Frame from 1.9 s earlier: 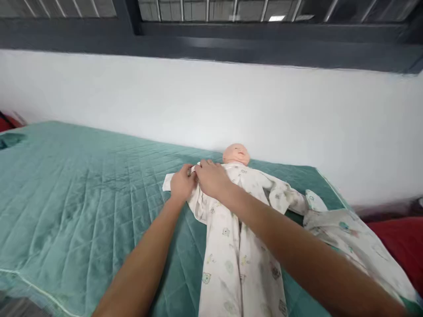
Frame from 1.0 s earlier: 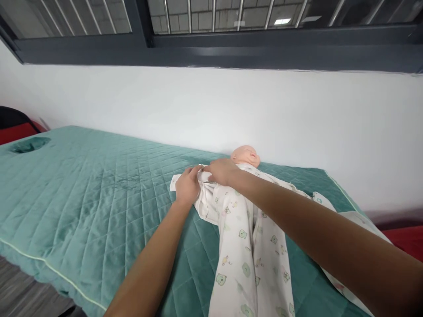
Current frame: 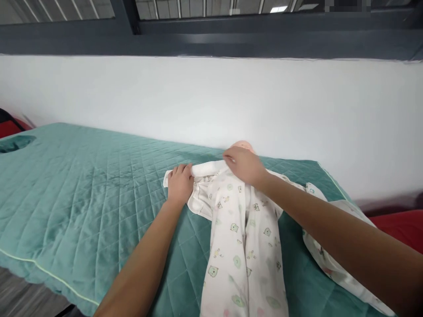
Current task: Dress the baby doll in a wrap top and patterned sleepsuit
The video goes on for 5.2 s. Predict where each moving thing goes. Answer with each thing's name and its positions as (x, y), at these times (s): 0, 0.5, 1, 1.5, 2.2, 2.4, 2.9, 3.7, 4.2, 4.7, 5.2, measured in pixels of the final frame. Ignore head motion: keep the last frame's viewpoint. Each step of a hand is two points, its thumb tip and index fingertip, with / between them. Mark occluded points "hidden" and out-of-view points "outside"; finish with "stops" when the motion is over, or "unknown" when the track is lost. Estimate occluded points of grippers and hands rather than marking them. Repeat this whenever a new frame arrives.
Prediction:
baby doll: (242, 189) (244, 197) (229, 183) (223, 182) (221, 180) (232, 180) stops
white wrap top with green print: (200, 198) (205, 193) (287, 198) (281, 203) stops
baby pants with green print: (245, 247) (245, 247) (245, 247) (245, 247) (245, 247) (245, 247) (245, 247) (228, 227) (229, 234) (229, 240) (229, 248)
left hand: (190, 175)/(191, 164) (263, 175)/(265, 175) (259, 179)/(262, 171) (265, 181)/(267, 175) (260, 176)/(264, 170) (255, 175)/(257, 170) (217, 175)/(209, 166) (231, 165)/(228, 161) (230, 165)/(223, 178) (212, 181)/(206, 196) (211, 212)/(206, 209)
right hand: (227, 157)/(223, 160) (274, 181)/(263, 170) (288, 181)/(279, 171) (283, 183)/(275, 175) (289, 175)/(286, 172) (292, 173)/(290, 170) (252, 182)/(248, 177) (241, 189)/(249, 167) (227, 188)/(234, 175) (238, 189)/(234, 192) (244, 200)/(240, 205)

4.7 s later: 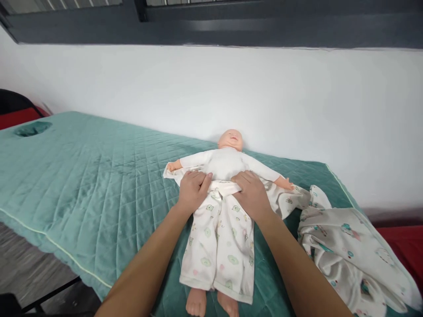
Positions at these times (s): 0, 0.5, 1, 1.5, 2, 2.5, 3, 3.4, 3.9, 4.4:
baby pants with green print: (220, 233) (221, 239) (222, 237) (224, 229) (224, 229) (225, 233) (223, 217) (222, 226) (224, 264) (216, 298)
left hand: (209, 175)/(202, 190) (206, 206)/(201, 202) (210, 210)/(207, 198) (218, 198)/(214, 185) (211, 207)/(204, 219) (215, 228)/(212, 211) (215, 205)/(216, 199) (205, 245)/(198, 251) (208, 275)/(200, 275) unknown
right hand: (235, 185)/(231, 188) (241, 197)/(236, 201) (240, 211)/(248, 212) (239, 223)/(244, 213) (243, 213)/(251, 223) (240, 255)/(248, 264) (226, 266)/(230, 232) (223, 268)/(228, 250) (226, 313)/(231, 297) unknown

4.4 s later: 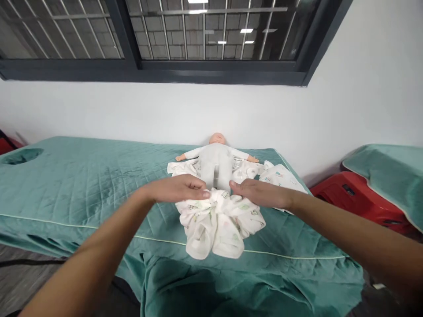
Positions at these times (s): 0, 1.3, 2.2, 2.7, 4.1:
baby doll: (216, 160) (216, 160) (216, 160) hidden (149, 157)
baby pants with green print: (218, 220) (193, 214) (162, 179) (167, 201) (167, 201)
left hand: (210, 197)/(195, 202) (168, 134)/(169, 131) (151, 137)/(142, 146) unknown

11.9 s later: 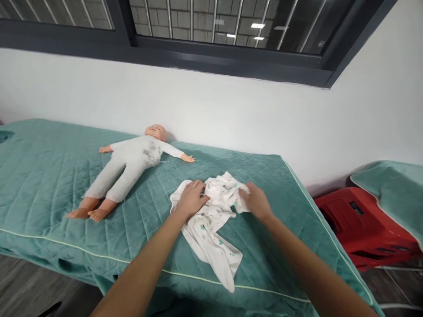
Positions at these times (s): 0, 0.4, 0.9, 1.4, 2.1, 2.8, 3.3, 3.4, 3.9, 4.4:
white wrap top with teal print: (206, 231) (206, 227) (210, 233) (210, 235) (236, 198) (228, 211) (215, 212) (214, 213) (214, 203) (216, 184)
baby pants with teal and pink print: (228, 191) (295, 210) (298, 214) (310, 227) stops
left hand: (209, 194)/(207, 189) (211, 201)/(223, 194) (220, 219)/(226, 222) (227, 215)/(229, 214) (201, 147)/(205, 143) (164, 159)/(160, 153) (205, 195)/(208, 191) (205, 191)/(205, 187) (203, 181)/(204, 174) (207, 167)/(207, 160)
right hand: (244, 188)/(245, 191) (318, 210)/(328, 218) (298, 226)/(294, 212) (230, 226)/(234, 233) (262, 166)/(254, 162) (275, 179)/(270, 181) (227, 204)/(226, 197) (222, 200)/(227, 193) (225, 187)/(229, 180) (223, 171)/(228, 165)

